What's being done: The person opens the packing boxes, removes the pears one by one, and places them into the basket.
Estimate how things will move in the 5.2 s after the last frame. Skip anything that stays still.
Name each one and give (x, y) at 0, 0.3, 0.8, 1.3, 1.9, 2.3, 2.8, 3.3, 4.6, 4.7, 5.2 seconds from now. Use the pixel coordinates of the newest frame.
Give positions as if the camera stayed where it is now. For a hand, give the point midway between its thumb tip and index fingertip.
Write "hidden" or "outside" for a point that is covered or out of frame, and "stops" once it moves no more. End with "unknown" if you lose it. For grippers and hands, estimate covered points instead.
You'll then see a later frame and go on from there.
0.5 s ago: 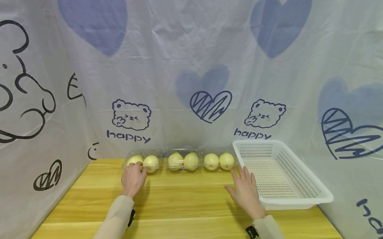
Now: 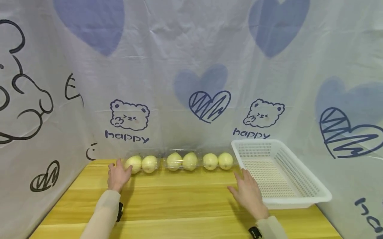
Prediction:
clear plastic clamshell box: (142, 162) (142, 162) (145, 163) (143, 166) (145, 177) (146, 181) (146, 187) (162, 190) (192, 188) stops
yellow pear: (150, 164) (150, 164) (153, 164) (151, 167) (154, 176) (156, 182) (156, 188) (171, 193) (201, 190) stops
yellow pear: (133, 164) (134, 164) (137, 166) (135, 170) (137, 182) (137, 187) (137, 191) (152, 193) (183, 190) stops
left hand: (128, 160) (127, 160) (129, 163) (128, 167) (128, 175) (130, 178) (129, 181) (143, 182) (174, 181) (174, 182) (176, 188)
right hand: (228, 176) (232, 177) (233, 177) (233, 176) (234, 176) (235, 176) (235, 176) (232, 178) (209, 186) stops

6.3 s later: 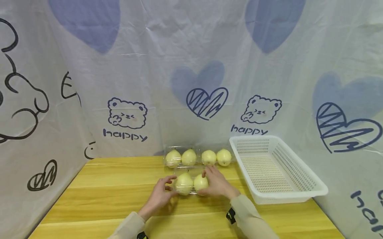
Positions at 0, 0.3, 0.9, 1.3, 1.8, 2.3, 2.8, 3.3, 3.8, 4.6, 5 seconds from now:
right hand: (198, 181) (195, 179) (192, 177) (191, 176) (191, 176) (191, 177) (195, 180) (203, 176) (207, 178) (210, 175) (211, 174)

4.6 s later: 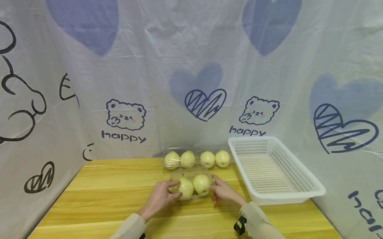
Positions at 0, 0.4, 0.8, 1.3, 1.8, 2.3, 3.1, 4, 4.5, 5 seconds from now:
clear plastic clamshell box: (193, 185) (192, 185) (193, 184) (192, 180) (188, 181) (181, 183) (177, 186) (175, 192) stops
yellow pear: (202, 185) (202, 185) (202, 185) (202, 187) (202, 187) (199, 187) (196, 184) (192, 182) stops
yellow pear: (185, 189) (185, 189) (185, 190) (184, 191) (183, 195) (186, 200) (189, 200) (191, 200) stops
left hand: (181, 184) (180, 184) (178, 176) (172, 163) (165, 166) (156, 174) (146, 177) (158, 190) (172, 187) (175, 185)
right hand: (208, 176) (210, 175) (210, 175) (210, 176) (208, 177) (206, 175) (202, 171) (199, 168) (194, 171) (192, 174)

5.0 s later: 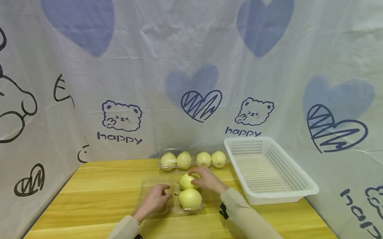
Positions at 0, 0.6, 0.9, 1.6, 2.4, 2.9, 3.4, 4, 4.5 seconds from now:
yellow pear: (189, 182) (188, 183) (187, 182) (197, 173) (221, 161) (243, 159) (263, 171) (280, 177) (285, 182)
right hand: (188, 174) (187, 178) (188, 179) (193, 171) (216, 160) (236, 158) (252, 167) (268, 172) (273, 178)

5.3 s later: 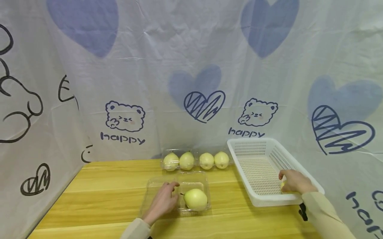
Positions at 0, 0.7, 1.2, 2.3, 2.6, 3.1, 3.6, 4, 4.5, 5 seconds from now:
yellow pear: (196, 199) (196, 199) (197, 199) (198, 198) (198, 195) (198, 190) (197, 189) (200, 182) (214, 179) (237, 177)
left hand: (178, 187) (187, 185) (195, 187) (202, 191) (201, 191) (202, 188) (202, 186) (205, 178) (219, 174) (241, 172)
right hand: (275, 181) (252, 173) (239, 170) (207, 194) (205, 194) (205, 194) (213, 185) (247, 165) (289, 170) (298, 174)

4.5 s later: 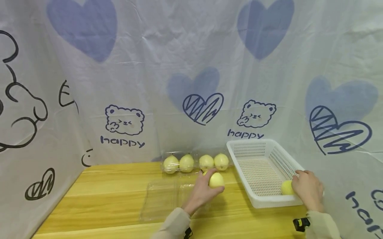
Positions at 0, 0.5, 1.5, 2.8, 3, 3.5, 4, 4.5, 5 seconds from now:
yellow pear: (214, 181) (237, 179) (263, 184) (260, 189) (260, 190) (260, 190) (260, 190) (260, 190) hidden
left hand: (219, 175) (240, 173) (267, 185) (269, 192) (269, 195) (271, 194) (254, 183) (224, 178) (203, 182)
right hand: (289, 171) (298, 174) (297, 176) (298, 180) (299, 182) (302, 184) (287, 174) (251, 171) (234, 174)

